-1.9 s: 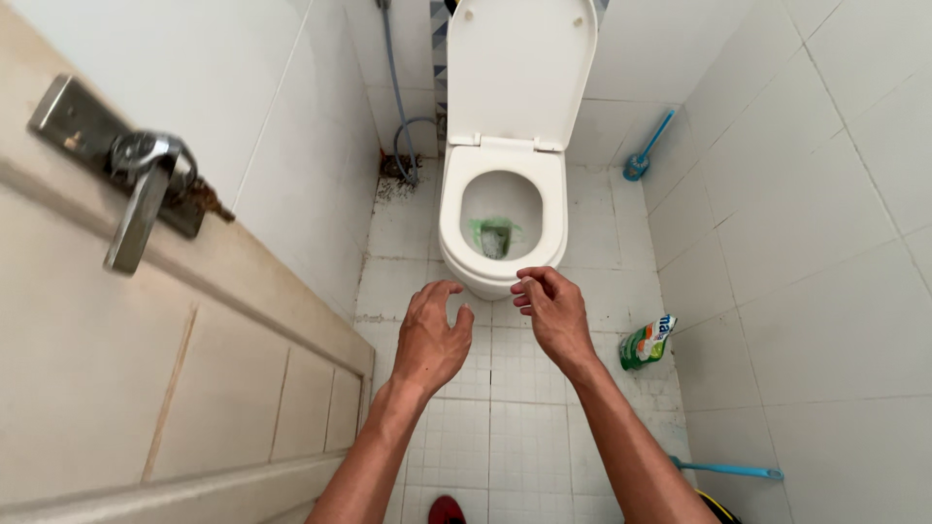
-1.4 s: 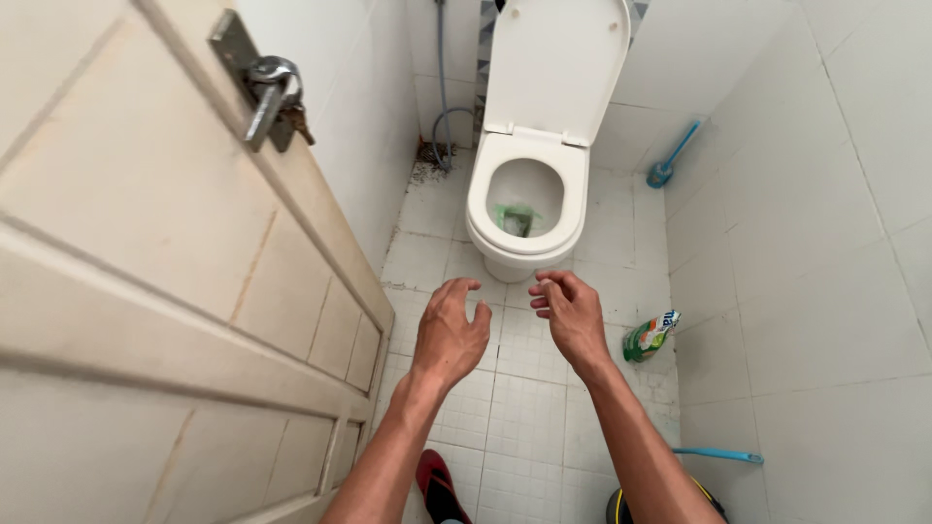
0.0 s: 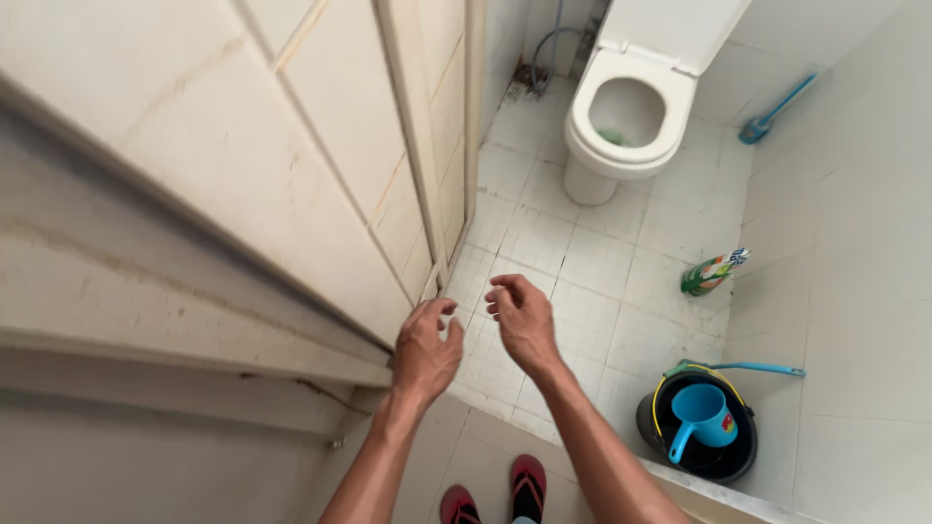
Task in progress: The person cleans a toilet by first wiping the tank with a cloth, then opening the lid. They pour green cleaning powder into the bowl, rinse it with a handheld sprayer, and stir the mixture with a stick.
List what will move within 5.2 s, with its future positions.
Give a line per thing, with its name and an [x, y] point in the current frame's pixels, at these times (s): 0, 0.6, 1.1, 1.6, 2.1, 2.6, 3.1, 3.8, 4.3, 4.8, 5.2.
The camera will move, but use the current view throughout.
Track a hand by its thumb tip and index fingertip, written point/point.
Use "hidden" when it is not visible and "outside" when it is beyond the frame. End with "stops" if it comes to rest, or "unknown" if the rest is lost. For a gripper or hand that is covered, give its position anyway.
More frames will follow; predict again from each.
thin brown wooden stick: [323, 392] [323, 392] [285, 348] [288, 353] [374, 357] [503, 305] [641, 164] [687, 79] [654, 75] [674, 70] [668, 83]
left hand: [453, 321]/[450, 305] [290, 368]/[290, 372] [247, 350]/[260, 342] [283, 353]/[281, 355] [383, 352]/[375, 355] [504, 315]/[503, 305] [607, 233]/[610, 226] [626, 138]/[622, 147] [628, 137]/[627, 142] [632, 108]/[625, 107] [613, 101]/[607, 101]
right hand: [500, 288]/[490, 285] [397, 333]/[390, 336] [400, 341]/[394, 346] [406, 336]/[400, 340] [432, 327]/[426, 330] [513, 303]/[496, 307] [605, 212]/[603, 210] [649, 166]/[647, 162] [636, 144]/[637, 143] [660, 117]/[656, 121] [660, 125]/[654, 132]

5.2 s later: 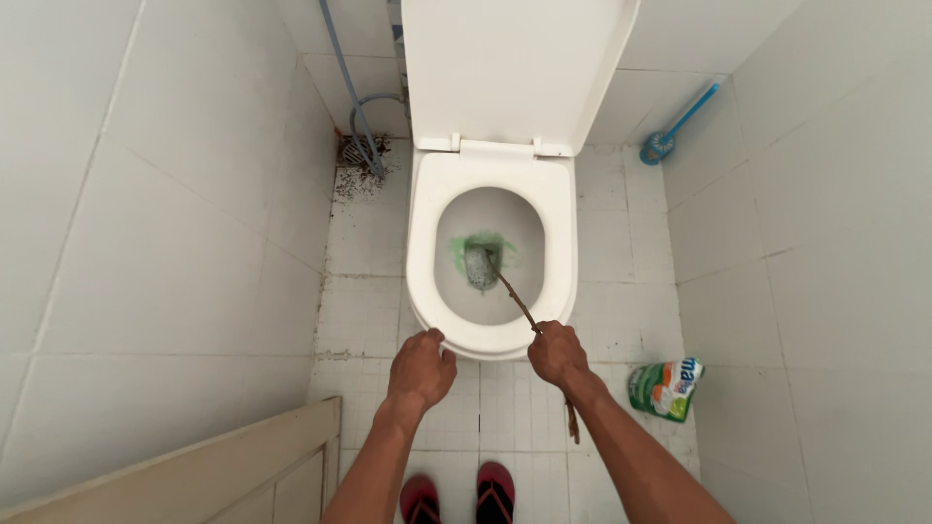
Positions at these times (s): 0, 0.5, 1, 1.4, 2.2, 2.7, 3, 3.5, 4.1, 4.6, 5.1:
thin brown wooden stick: [532, 322] [521, 318] [512, 303] [515, 298] [513, 305] [504, 315] [505, 316] [519, 294] [519, 298] [508, 307] [512, 311]
left hand: [446, 354]/[439, 338] [442, 346]/[436, 333] [436, 332]/[433, 321] stops
right hand: [545, 343]/[539, 348] [535, 339]/[528, 339] [520, 320]/[522, 321] [521, 316]/[524, 315] [516, 325]/[520, 322] [517, 334]/[517, 332] [517, 329]/[517, 326] [528, 308]/[521, 304] [529, 317]/[525, 318] [518, 323]/[518, 325] [525, 323]/[525, 328]

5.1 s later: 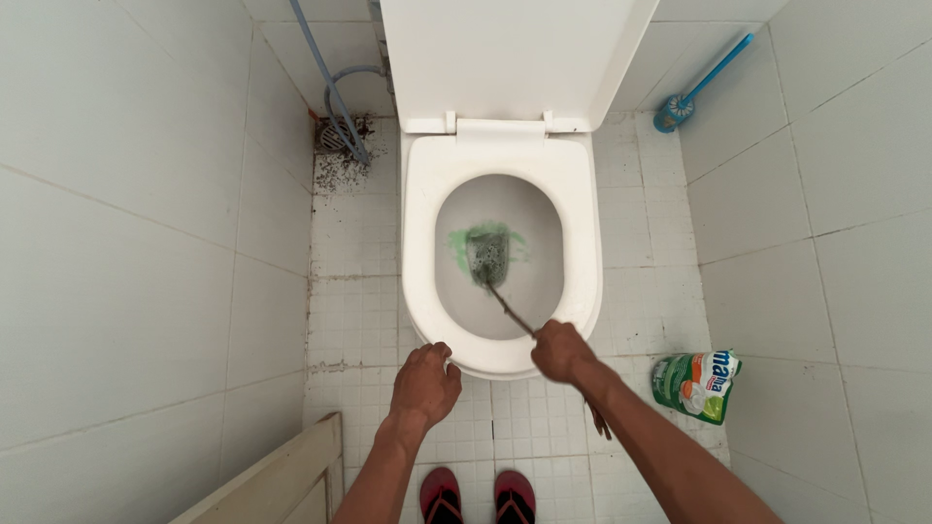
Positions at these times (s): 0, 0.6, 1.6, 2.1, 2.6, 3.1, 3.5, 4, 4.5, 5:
thin brown wooden stick: [532, 332] [527, 341] [539, 325] [545, 317] [540, 323] [550, 316] [535, 321] [534, 332] [529, 325] [534, 335]
left hand: [450, 370]/[446, 356] [450, 368]/[447, 355] [451, 365]/[447, 351] [453, 365]/[448, 352] [454, 367]/[450, 353] [454, 368]/[450, 353] [453, 365]/[446, 343] [449, 369]/[441, 332] stops
right hand: [548, 347]/[548, 351] [539, 358]/[544, 358] [549, 349]/[553, 346] [554, 336]/[551, 334] [556, 335]/[549, 330] [564, 338]/[563, 342] [550, 348]/[546, 343] [547, 352]/[548, 349] [535, 354]/[539, 352] [546, 353]/[553, 350]

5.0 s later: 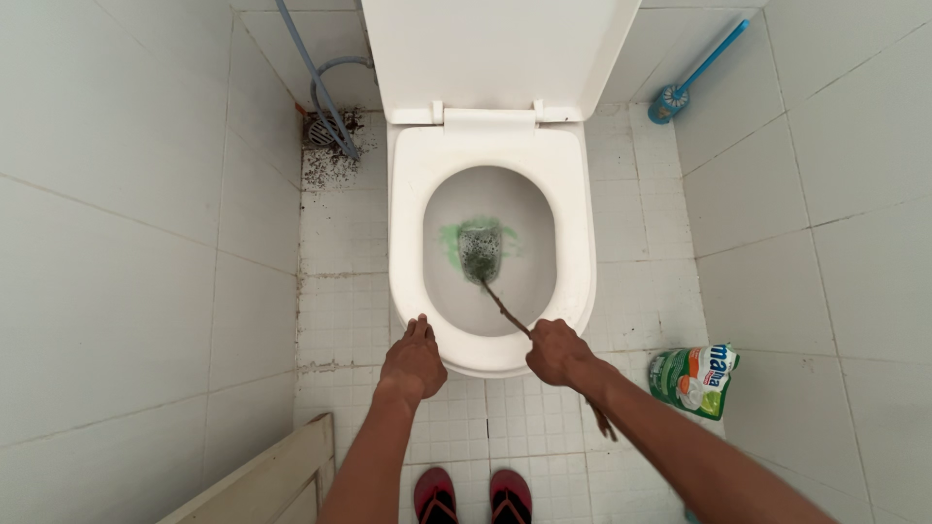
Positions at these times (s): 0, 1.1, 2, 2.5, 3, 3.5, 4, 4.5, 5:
thin brown wooden stick: [527, 332] [544, 328] [536, 314] [544, 314] [524, 318] [532, 318] [513, 315] [510, 321] [523, 306]
right hand: [539, 350]/[546, 348] [558, 339]/[550, 339] [549, 332]/[541, 325] [555, 334]/[551, 331] [538, 330]/[530, 321] [541, 334]/[534, 323] [521, 333]/[516, 331] [526, 339]/[519, 329] [533, 328]/[529, 320]

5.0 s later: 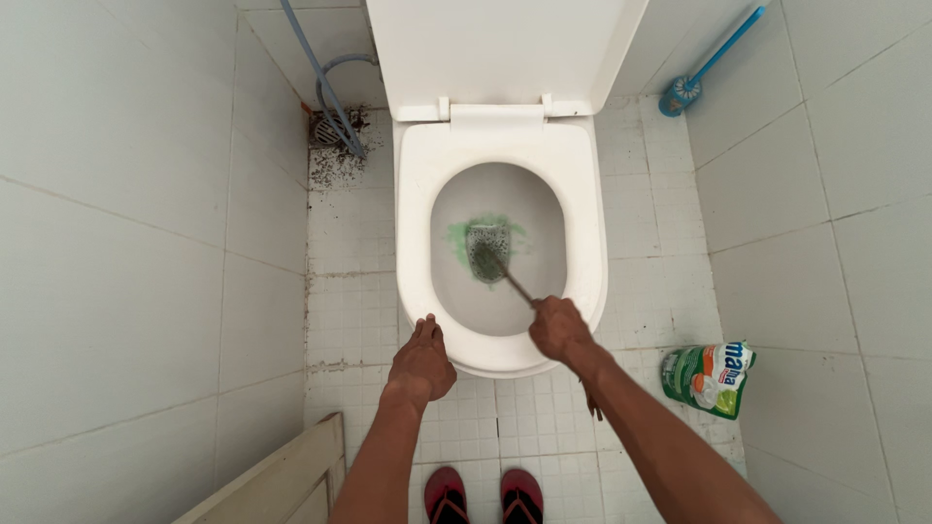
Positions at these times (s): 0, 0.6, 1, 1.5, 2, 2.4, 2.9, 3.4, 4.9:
thin brown wooden stick: [532, 303] [554, 302] [541, 313] [556, 298] [556, 302] [557, 305] [543, 297] [557, 287] [517, 323]
right hand: [542, 325]/[537, 316] [569, 320]/[560, 313] [555, 336]/[550, 328] [567, 320]/[560, 317] [567, 324]/[565, 323] [566, 332]/[568, 331] [560, 320]/[551, 312] [568, 309]/[561, 301] [529, 339]/[529, 333]

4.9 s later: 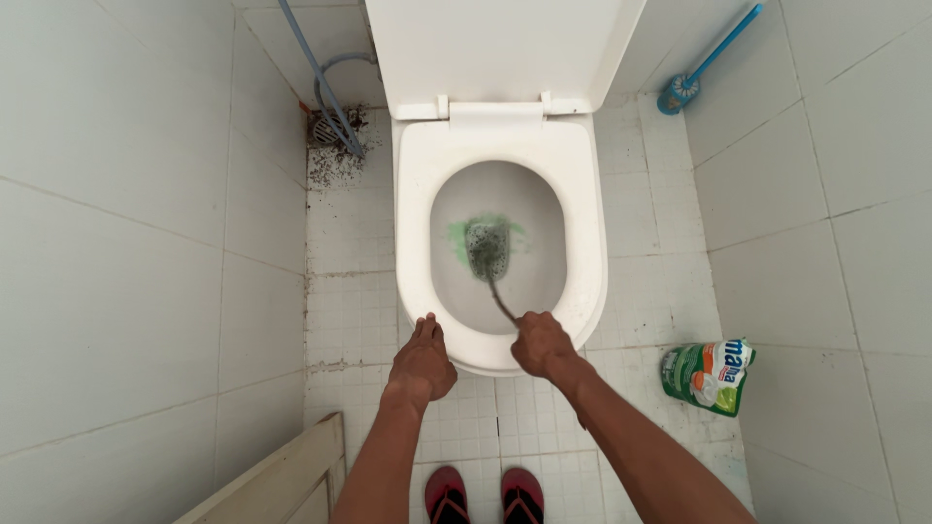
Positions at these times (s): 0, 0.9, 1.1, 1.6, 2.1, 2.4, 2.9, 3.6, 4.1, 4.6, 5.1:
thin brown wooden stick: [517, 322] [540, 326] [544, 300] [544, 299] [544, 297] [524, 332] [531, 333] [532, 308] [555, 310] [545, 306] [536, 321]
right hand: [529, 337]/[529, 332] [559, 347]/[556, 346] [550, 322]/[555, 321] [549, 337]/[559, 326] [552, 333]/[557, 330] [543, 358]/[546, 355] [551, 349]/[549, 344] [544, 323]/[532, 313] [572, 335]/[575, 331] [558, 331]/[559, 326] [557, 337]/[550, 327]

